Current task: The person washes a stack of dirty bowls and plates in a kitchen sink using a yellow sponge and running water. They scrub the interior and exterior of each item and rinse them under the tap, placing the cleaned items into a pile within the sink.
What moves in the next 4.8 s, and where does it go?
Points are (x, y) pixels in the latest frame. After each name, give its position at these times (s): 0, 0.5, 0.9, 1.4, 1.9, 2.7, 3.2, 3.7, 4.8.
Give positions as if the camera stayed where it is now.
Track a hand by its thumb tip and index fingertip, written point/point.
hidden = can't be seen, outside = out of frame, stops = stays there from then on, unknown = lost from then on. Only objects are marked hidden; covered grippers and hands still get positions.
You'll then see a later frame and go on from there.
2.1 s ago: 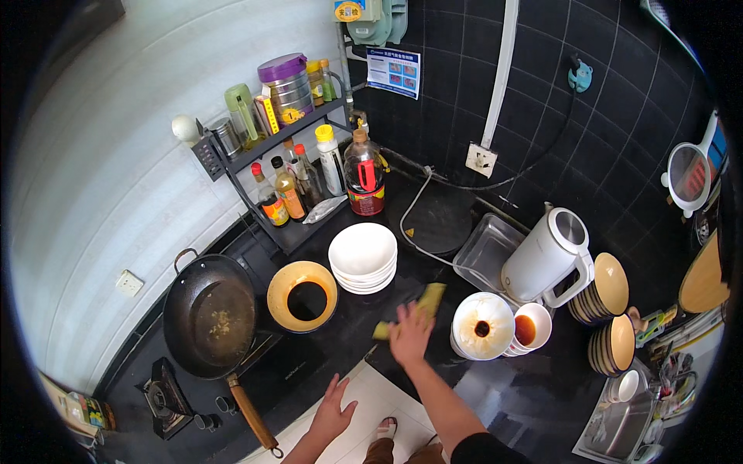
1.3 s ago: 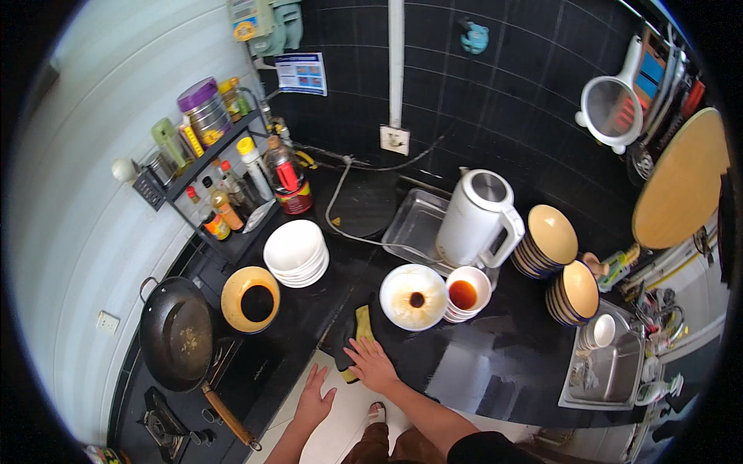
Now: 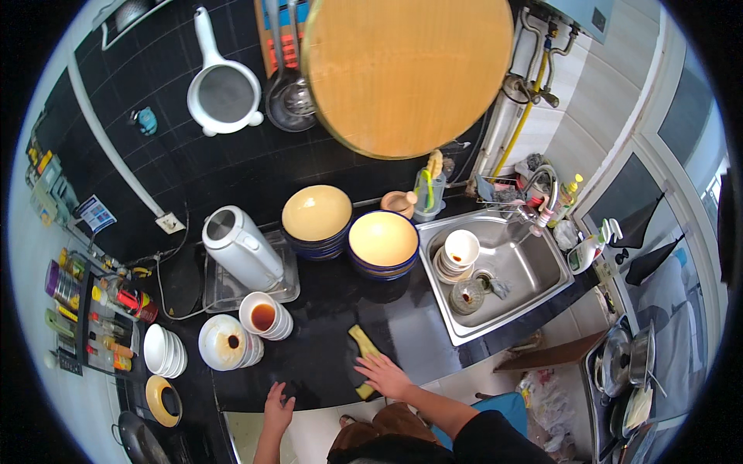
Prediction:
yellow and grey cleaning cloth: (371, 357) (464, 345) (439, 344) (441, 347) (433, 342) stops
small grey scouring cloth: (497, 285) (497, 285) (497, 285) (497, 285) (499, 290) (501, 270) (517, 250) (549, 212) (559, 209)
left hand: (293, 400)/(283, 384) (344, 364)/(339, 346) (392, 359)/(391, 344) (444, 355)/(433, 340) (427, 345)/(426, 334) (495, 277)/(487, 275) (518, 248)/(515, 252) (547, 201)/(547, 204) (558, 201)/(557, 200)
right hand: (368, 380)/(359, 364) (461, 362)/(456, 353) (439, 366)/(431, 361) (471, 337)/(465, 330) (501, 305)/(496, 301) (508, 272)/(504, 270) (561, 228)/(556, 221) (567, 177)/(570, 182) (566, 177)/(571, 182)

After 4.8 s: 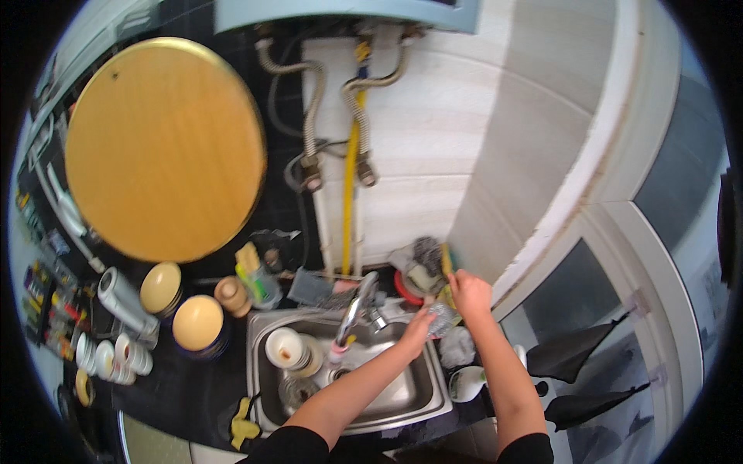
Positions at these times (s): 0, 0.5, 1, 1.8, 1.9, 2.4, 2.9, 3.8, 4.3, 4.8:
small grey scouring cloth: (438, 321) (359, 394) (366, 394) (353, 396) (359, 388) (385, 380) (352, 371) (313, 376) hidden hidden
clear patterned glass bowl: (298, 394) (298, 394) (309, 393) (298, 378) (296, 376) (311, 379) (299, 380) (319, 379) (330, 387) (333, 376)
left hand: (434, 312)/(438, 308) (358, 390)/(353, 384) (295, 400)/(290, 397) (288, 384)/(284, 380) (284, 382)/(281, 378) (300, 380)/(296, 371) (294, 382)/(288, 371) (304, 377)/(308, 368) (313, 375)/(322, 372) (313, 368)/(324, 364)
right hand: (449, 281)/(459, 286) (362, 385)/(357, 380) (363, 388)/(363, 385) (348, 388)/(347, 381) (354, 380)/(353, 374) (378, 374)/(380, 368) (347, 371)/(354, 360) (318, 384)/(314, 382) (319, 388)/(316, 383) (323, 388)/(319, 373)

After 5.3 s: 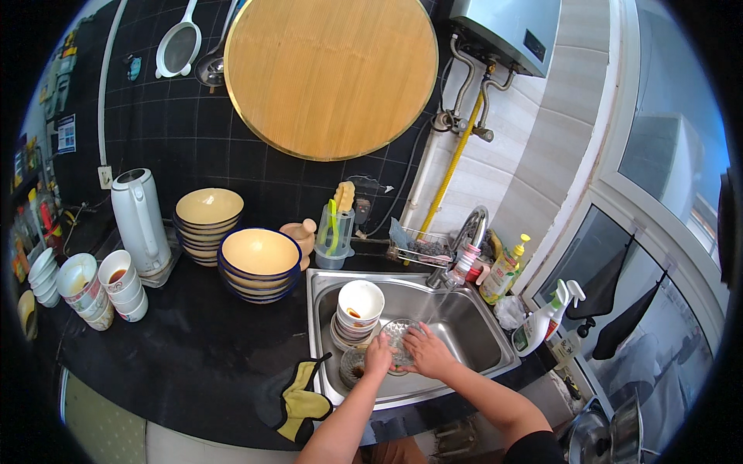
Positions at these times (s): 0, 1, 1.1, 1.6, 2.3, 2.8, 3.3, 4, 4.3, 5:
small grey scouring cloth: hidden (402, 340) (401, 345) (398, 343) hidden hidden hidden hidden (429, 344) (416, 346)
clear patterned glass bowl: (397, 346) (412, 343) (410, 345) (404, 345) (403, 331) (409, 333) (407, 343) (409, 351) (417, 345) (426, 343)
clear patterned glass bowl: (354, 367) (354, 367) (354, 367) (354, 367) (354, 367) (354, 367) (354, 367) (357, 369) (359, 369) (376, 354)
left hand: (383, 332)/(389, 339) (403, 358)/(402, 353) (401, 360)/(402, 355) (400, 368)/(401, 364) (395, 344)/(395, 340) (402, 345)/(403, 344) (403, 365)/(403, 364) (341, 372)/(332, 362) (342, 367)/(334, 365) (370, 358)/(367, 359)
right hand: (401, 368)/(408, 345) (412, 336)/(408, 326) (404, 347)/(397, 336) (403, 345)/(399, 331) (412, 332)/(411, 318) (424, 325)/(411, 319) (406, 348)/(401, 348) (418, 361)/(417, 365) (431, 343)/(437, 345) (411, 342)/(418, 342)

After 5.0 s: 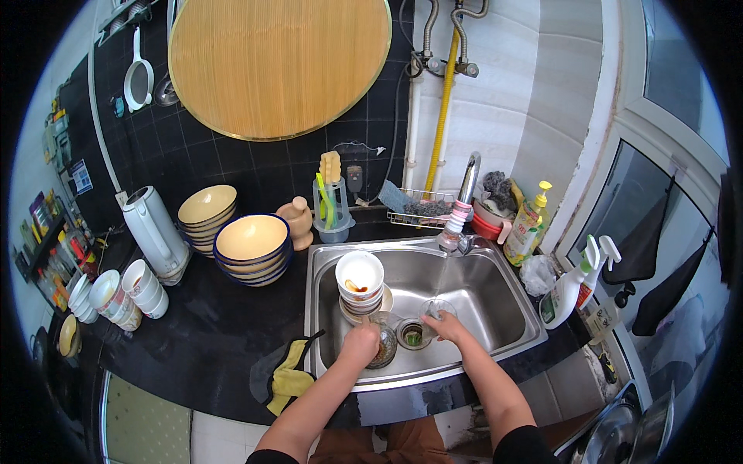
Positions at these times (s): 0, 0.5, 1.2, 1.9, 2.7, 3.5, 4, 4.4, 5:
small grey scouring cloth: (432, 318) (405, 321) (406, 320) (405, 308) hidden (403, 320) hidden hidden hidden
clear patterned glass bowl: (382, 329) (398, 314) (399, 320) (407, 321) (403, 329) (387, 310) (386, 308) (406, 315) (412, 312)
left hand: (375, 334)/(372, 335) (384, 323)/(375, 313) (387, 333)/(383, 314) (389, 336)/(390, 319) (375, 311)/(394, 327) (387, 323)/(384, 320) (387, 327)/(387, 319) (401, 342)/(401, 336) (407, 341)/(412, 337)
right hand: (423, 315)/(437, 314) (406, 326)/(399, 319) (412, 334)/(405, 329) (408, 322)/(406, 318) (384, 350)/(384, 333) (395, 317)/(397, 310) (399, 315)/(396, 298) (410, 285)/(397, 289) (415, 326)/(413, 323)

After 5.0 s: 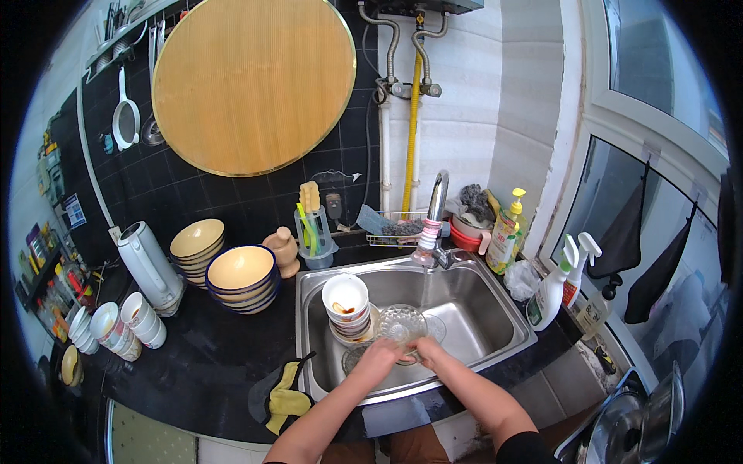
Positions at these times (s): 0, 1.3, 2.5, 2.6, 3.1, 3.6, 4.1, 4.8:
small grey scouring cloth: hidden (398, 354) (400, 345) (401, 335) (387, 343) (380, 333) (378, 352) (396, 327)
clear patterned glass bowl: (399, 328) (426, 328) stops
clear patterned glass bowl: (358, 362) (365, 363) (376, 349) (378, 344) (368, 336) (381, 338) stops
left hand: (397, 356)/(402, 351) (353, 370)/(344, 367) (368, 347)/(371, 336) (367, 345)/(369, 333) (353, 344)/(354, 333) (374, 350)/(368, 331) (376, 352)/(371, 332) (368, 352)/(367, 333)
right hand: (406, 341)/(404, 339) (389, 354)/(399, 349) (400, 345)/(401, 336) (398, 337)/(404, 329) (392, 350)/(385, 347) (385, 343)/(383, 337) (377, 357)/(375, 346) (389, 329)/(400, 324)

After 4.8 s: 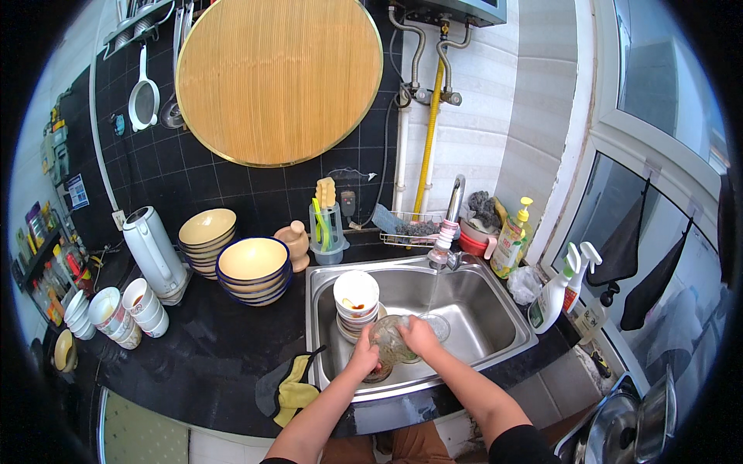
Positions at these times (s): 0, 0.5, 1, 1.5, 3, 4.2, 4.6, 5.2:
small grey scouring cloth: (404, 325) (401, 326) (399, 336) hidden hidden hidden (450, 317) (455, 307)
clear patterned glass bowl: (392, 338) (392, 339) (386, 330) (392, 355) (389, 334) (413, 321) (424, 314) (428, 328)
left hand: (375, 348)/(374, 329) (373, 345)/(375, 321) (377, 345)/(369, 323) (377, 356)/(381, 345) (370, 323)/(389, 335) (410, 344)/(410, 341) (417, 338)/(420, 336) (416, 345)/(420, 343)
right hand: (398, 326)/(408, 321) (398, 327)/(408, 326) (394, 331)/(403, 331) (382, 348)/(372, 339) (401, 312)/(397, 320) (426, 301)/(400, 317) (444, 305)/(443, 310) (454, 298)/(450, 302)

